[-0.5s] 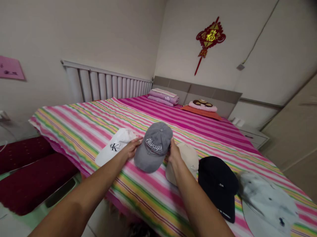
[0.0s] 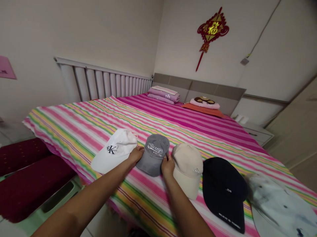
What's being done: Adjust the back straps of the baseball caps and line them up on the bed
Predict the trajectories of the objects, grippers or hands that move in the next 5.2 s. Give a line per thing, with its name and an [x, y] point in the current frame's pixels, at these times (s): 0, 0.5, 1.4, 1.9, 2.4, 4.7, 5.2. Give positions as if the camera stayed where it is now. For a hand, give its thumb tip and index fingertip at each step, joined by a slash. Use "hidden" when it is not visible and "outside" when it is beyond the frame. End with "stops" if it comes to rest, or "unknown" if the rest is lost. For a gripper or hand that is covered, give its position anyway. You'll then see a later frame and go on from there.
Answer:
gray baseball cap with white script: [154, 154] [156, 155] [163, 154] [162, 154] [161, 153] [161, 170] [161, 170]
white CK baseball cap: [115, 149] [115, 149] [115, 149] [115, 149] [115, 149] outside outside
right hand: [164, 155]/[164, 152] [161, 163]/[164, 156] [149, 178]/[150, 168] [153, 172]/[150, 164] [153, 172]/[151, 164] outside outside

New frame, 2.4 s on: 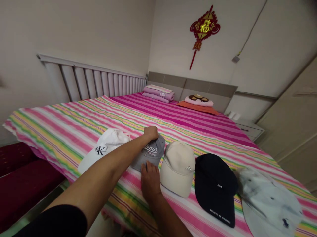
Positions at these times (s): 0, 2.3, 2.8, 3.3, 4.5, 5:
gray baseball cap with white script: [151, 153] [147, 170] stops
white CK baseball cap: [105, 147] outside outside outside hidden hidden
right hand: [145, 172]/[143, 164] outside outside unknown

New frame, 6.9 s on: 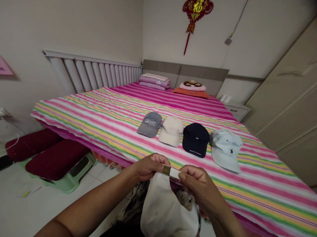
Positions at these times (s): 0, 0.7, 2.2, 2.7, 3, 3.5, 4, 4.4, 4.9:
left hand: [167, 169]/[168, 169] [172, 170]/[170, 169] [175, 179]/[173, 168] [173, 178]/[171, 167] [173, 178]/[171, 168] [176, 181]/[174, 170] [173, 181]/[172, 170] [170, 184]/[172, 172] [170, 166]/[169, 172]
right hand: [178, 172]/[181, 183] [180, 174]/[183, 185] [187, 172]/[184, 178] [184, 172]/[181, 180] [182, 175]/[184, 184] [179, 173]/[179, 179] [179, 173]/[177, 181] [177, 177]/[178, 183] [178, 177]/[180, 184]

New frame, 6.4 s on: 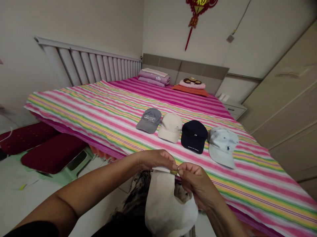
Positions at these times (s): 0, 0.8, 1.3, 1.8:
white CK baseball cap: [169, 205] [170, 203] [172, 198] [175, 195]
left hand: [178, 168]/[173, 171] [178, 171]/[175, 171] [173, 164]/[172, 164] [172, 159]/[167, 161]
right hand: [177, 169]/[180, 174] [181, 162]/[182, 173] [184, 161]/[186, 174] [191, 166]/[194, 172]

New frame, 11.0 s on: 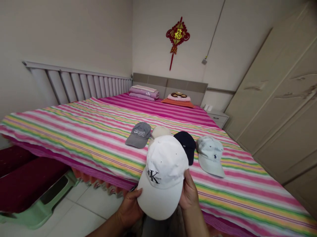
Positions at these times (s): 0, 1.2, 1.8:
white CK baseball cap: [163, 175] [169, 185] [169, 186]
left hand: [143, 191]/[150, 184] [147, 168]/[161, 167] [149, 158]/[172, 163]
right hand: [184, 167]/[175, 162] [199, 171]/[181, 165] [198, 171]/[180, 164]

